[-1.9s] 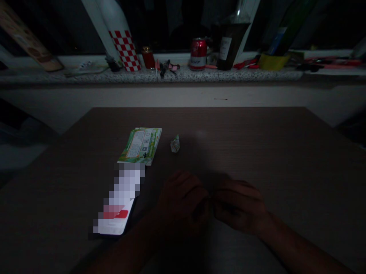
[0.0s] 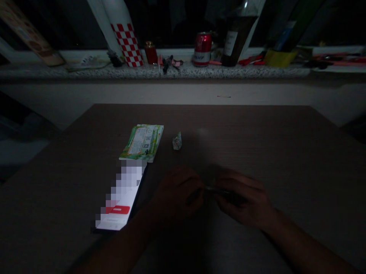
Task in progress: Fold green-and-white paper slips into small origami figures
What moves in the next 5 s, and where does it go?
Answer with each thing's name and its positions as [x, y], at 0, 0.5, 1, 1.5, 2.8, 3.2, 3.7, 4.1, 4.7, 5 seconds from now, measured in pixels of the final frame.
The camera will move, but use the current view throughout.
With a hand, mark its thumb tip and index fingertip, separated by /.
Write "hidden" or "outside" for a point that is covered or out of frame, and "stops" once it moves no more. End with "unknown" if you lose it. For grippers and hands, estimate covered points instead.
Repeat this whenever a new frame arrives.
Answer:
left hand: [201, 190]/[205, 191] [206, 193]/[206, 194] [200, 189]/[209, 190] [202, 185]/[203, 180] [204, 189]/[204, 191] [198, 185]/[198, 186] [204, 190]/[207, 189] [207, 190]/[207, 193] [202, 188]/[206, 184] [205, 188]/[202, 180]
right hand: [218, 195]/[213, 189] [214, 199]/[213, 200] [220, 192]/[217, 196] [222, 190]/[220, 191] [216, 197]/[212, 198] [218, 196]/[215, 197] [218, 194]/[215, 194] [215, 196]/[212, 197] [216, 189]/[214, 189] [212, 192]/[213, 197]

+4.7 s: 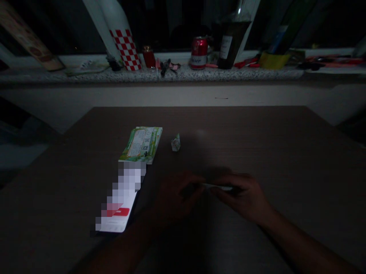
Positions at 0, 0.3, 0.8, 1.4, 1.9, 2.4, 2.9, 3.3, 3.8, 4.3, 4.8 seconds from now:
green-and-white folded paper slip: [215, 186] [214, 195] [221, 206] [213, 196] [212, 198] [212, 193] [212, 195] [208, 203] [225, 217] [212, 187] [206, 193]
left hand: [201, 188]/[205, 184] [204, 188]/[200, 181] [206, 193]/[202, 188] [207, 189]/[208, 191] [208, 193]/[211, 195] [208, 192]/[212, 192] [208, 193]/[210, 196] [205, 191]/[207, 195] [208, 198]/[213, 198] [196, 194]/[198, 195] [203, 196]/[204, 197]
right hand: [214, 190]/[212, 189] [211, 193]/[211, 197] [212, 195]/[213, 196] [212, 192]/[211, 193] [212, 195]/[211, 196] [214, 195]/[212, 194] [214, 195]/[210, 195] [209, 196]/[209, 199] [213, 203]/[213, 203] [220, 186]/[216, 181] [213, 196]/[210, 196]

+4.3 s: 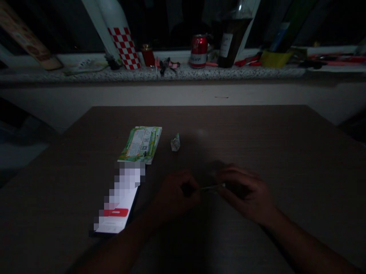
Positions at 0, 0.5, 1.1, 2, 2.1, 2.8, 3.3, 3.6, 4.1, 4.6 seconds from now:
green-and-white folded paper slip: [212, 187] [205, 193] [207, 194] [209, 194] [208, 194] [215, 188] [217, 181] [207, 171] [208, 172] [209, 175]
left hand: [195, 194]/[197, 196] [202, 197]/[203, 198] [204, 195]/[206, 201] [203, 197]/[207, 198] [201, 198]/[208, 197] [200, 193]/[203, 195] [199, 184]/[201, 186] [194, 175]/[193, 171] [198, 181]/[198, 171] [199, 180]/[200, 173]
right hand: [219, 187]/[215, 181] [212, 197]/[209, 197] [211, 198]/[209, 199] [214, 197]/[209, 197] [214, 197]/[209, 197] [214, 192]/[210, 187] [213, 190]/[215, 168] [216, 183]/[214, 167] [218, 184]/[213, 169] [218, 185]/[213, 170]

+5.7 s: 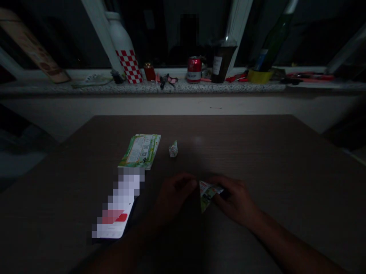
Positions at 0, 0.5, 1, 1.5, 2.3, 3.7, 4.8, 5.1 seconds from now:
green-and-white folded paper slip: [208, 194] [212, 206] [216, 210] [214, 196] [208, 187] [206, 179] stops
left hand: [197, 183]/[199, 184] [202, 189]/[204, 193] [207, 202]/[208, 200] [204, 194]/[201, 195] [195, 193]/[203, 177] [192, 182]/[191, 180] [198, 182]/[200, 187] [204, 190]/[203, 189]
right hand: [213, 193]/[206, 185] [217, 203]/[205, 196] [213, 203]/[210, 206] [211, 196]/[211, 182] [214, 198]/[210, 197] [213, 185]/[215, 178] [207, 188]/[206, 179] [207, 189]/[207, 178]

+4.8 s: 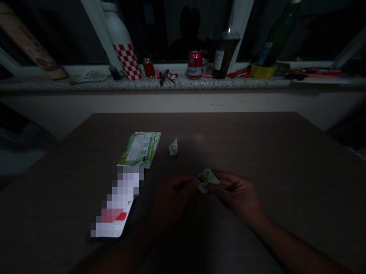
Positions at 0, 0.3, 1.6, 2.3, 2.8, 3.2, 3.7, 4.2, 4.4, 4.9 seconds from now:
green-and-white folded paper slip: [206, 180] [207, 179] [206, 186] [207, 193] [207, 193] [208, 196] [206, 183] [203, 182] [202, 182] [205, 187]
left hand: [198, 181]/[200, 186] [204, 189]/[204, 188] [202, 189]/[204, 184] [203, 191]/[203, 195] [203, 190]/[203, 195] [204, 194]/[204, 200] [195, 187]/[200, 182] [203, 188]/[199, 177] [202, 187]/[199, 180] [200, 187]/[199, 189]
right hand: [208, 187]/[207, 178] [207, 189]/[207, 176] [209, 191]/[208, 182] [208, 190]/[205, 192] [209, 189]/[206, 191] [211, 192]/[210, 198] [216, 190]/[211, 183] [208, 191]/[213, 179] [206, 192]/[208, 192] [213, 188]/[208, 192]

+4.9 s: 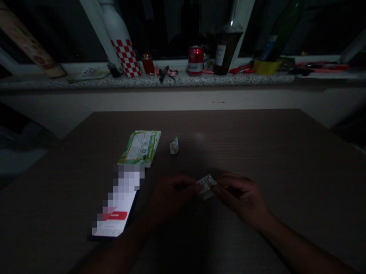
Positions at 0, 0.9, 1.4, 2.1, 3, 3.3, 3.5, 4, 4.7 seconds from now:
green-and-white folded paper slip: [206, 186] [206, 189] [207, 188] [205, 195] [206, 191] [207, 187] [207, 189] [206, 195] [205, 200]
left hand: [201, 186]/[201, 189] [201, 188]/[200, 190] [200, 189]/[204, 190] [202, 193]/[202, 193] [201, 188]/[201, 193] [200, 189]/[199, 195] [204, 193]/[203, 193] [202, 196]/[199, 200] [201, 194]/[199, 201]
right hand: [214, 188]/[209, 191] [213, 188]/[210, 190] [212, 191]/[210, 190] [211, 192]/[209, 192] [207, 195]/[210, 198] [209, 189]/[211, 189] [211, 191]/[210, 188] [209, 194]/[208, 192] [210, 194]/[211, 193]

